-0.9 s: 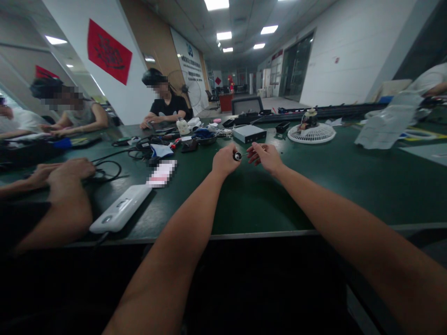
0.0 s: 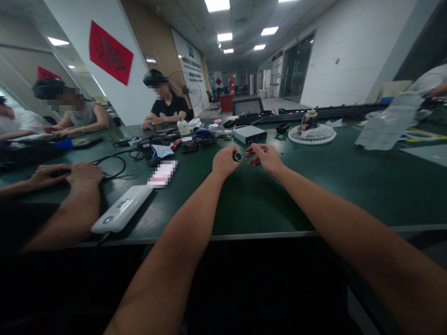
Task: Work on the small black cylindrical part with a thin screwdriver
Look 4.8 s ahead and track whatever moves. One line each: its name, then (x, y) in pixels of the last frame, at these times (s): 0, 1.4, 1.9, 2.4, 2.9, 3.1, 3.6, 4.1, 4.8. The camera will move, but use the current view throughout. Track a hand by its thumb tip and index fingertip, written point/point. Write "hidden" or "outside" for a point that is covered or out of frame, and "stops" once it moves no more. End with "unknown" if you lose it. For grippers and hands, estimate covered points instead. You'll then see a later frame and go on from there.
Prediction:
small black cylindrical part: (237, 156) (238, 158) (237, 158) (238, 158) (238, 158) (238, 158) (238, 159) (241, 160) (246, 161)
small round metal insert: (238, 156) (240, 158) (240, 158) (240, 158) (263, 169) (263, 169) (255, 164) (246, 159) (249, 161)
left hand: (238, 159)/(238, 156) (239, 161)/(240, 157) (239, 162)/(239, 158) (239, 162)/(239, 158) (239, 162)/(239, 157) (239, 163)/(240, 158) (239, 163)/(240, 159) (246, 166)/(247, 159) (248, 167)/(250, 158)
right hand: (250, 142)/(247, 152) (250, 143)/(248, 151) (248, 146)/(246, 154) (247, 147)/(247, 155) (256, 145)/(256, 147) (257, 154)/(258, 156) (256, 169)/(256, 159) (248, 161)/(253, 154) (249, 163)/(255, 155)

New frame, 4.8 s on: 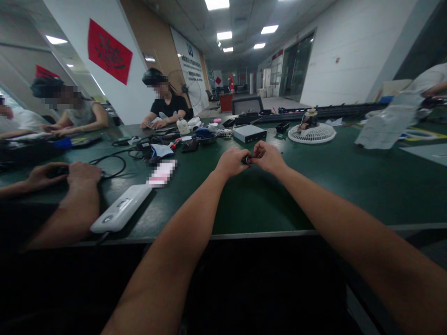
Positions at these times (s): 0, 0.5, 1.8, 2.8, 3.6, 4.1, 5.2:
right hand: (249, 162)/(255, 154) (253, 144)/(253, 150) (255, 137)/(251, 152) (255, 138)/(253, 154) stops

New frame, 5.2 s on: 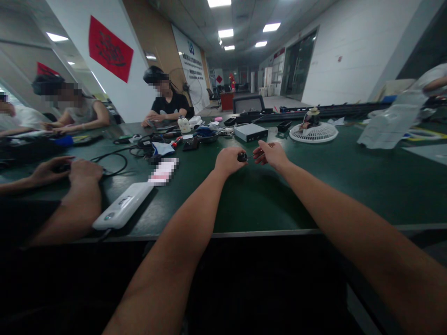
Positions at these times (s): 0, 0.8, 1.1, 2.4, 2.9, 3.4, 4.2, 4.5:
thin screwdriver: (258, 154) (257, 155) (256, 155) (262, 145) (261, 142) (257, 149) (258, 153) (257, 153)
right hand: (257, 139)/(254, 154) (257, 139)/(254, 152) (253, 140)/(252, 154) (254, 159)/(260, 148) (253, 159)/(259, 150) (252, 149)/(254, 151) (257, 136)/(255, 152) (257, 138)/(254, 152)

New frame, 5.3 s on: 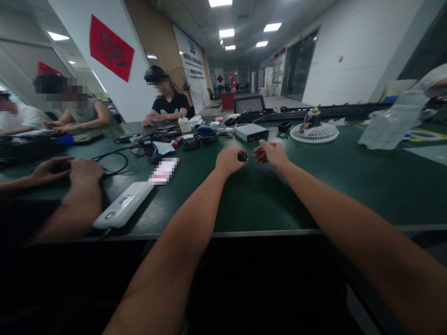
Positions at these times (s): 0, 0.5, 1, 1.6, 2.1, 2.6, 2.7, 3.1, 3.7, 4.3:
thin screwdriver: (258, 153) (260, 154) (260, 154) (258, 153) (259, 153) (258, 156) (259, 155) (257, 154) (260, 148) (261, 142)
small round metal insert: (245, 156) (246, 157) (246, 157) (245, 157) (246, 157) (252, 162) (252, 161) (253, 163) (252, 160) (252, 158)
right hand: (259, 140)/(255, 152) (260, 141)/(257, 152) (260, 140)/(257, 151) (259, 140)/(256, 153) (258, 139)/(256, 151) (254, 142)/(253, 154) (257, 138)/(255, 152) (256, 148)/(257, 150) (258, 163)/(256, 159) (253, 159)/(256, 151)

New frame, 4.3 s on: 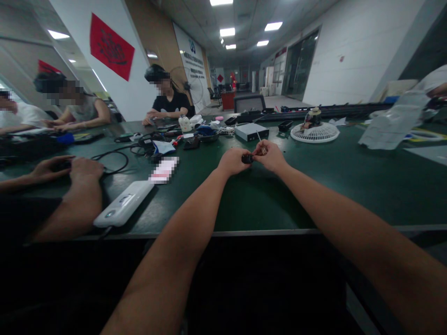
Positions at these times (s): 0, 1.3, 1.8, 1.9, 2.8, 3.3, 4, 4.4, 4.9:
thin screwdriver: (261, 141) (257, 152) (260, 150) (260, 150) (258, 153) stops
small round metal insert: (252, 157) (243, 153) (245, 154) (245, 154) (247, 156) (246, 155) (245, 155) (246, 155) (249, 158)
left hand: (250, 165)/(251, 158) (245, 158)/(244, 153) stops
right hand: (253, 158)/(257, 151) (255, 146)/(256, 150) (262, 138)/(261, 148) (260, 138)/(260, 149) (258, 138)/(258, 151) (257, 138)/(257, 151) stops

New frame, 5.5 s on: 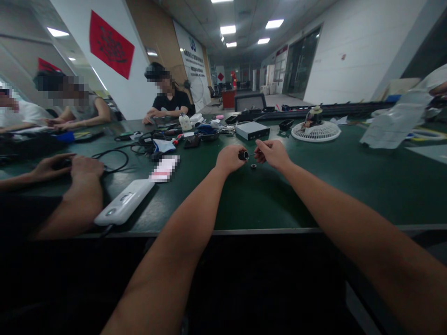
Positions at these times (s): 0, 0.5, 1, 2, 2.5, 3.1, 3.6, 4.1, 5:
thin screwdriver: (258, 152) (260, 150) (270, 143) (266, 145) (267, 142) (266, 143) (265, 143) (258, 150) (256, 151)
small round metal insert: (254, 167) (254, 167) (254, 167) (253, 154) (252, 154) (251, 156) (244, 153) (247, 154) (247, 154)
right hand: (254, 140)/(255, 153) (255, 140)/(258, 151) (261, 137)/(263, 143) (256, 156)/(261, 148) (254, 156)/(261, 149) (253, 157)/(263, 151) (265, 129)/(255, 146) (254, 139)/(251, 152) (252, 144)/(252, 151)

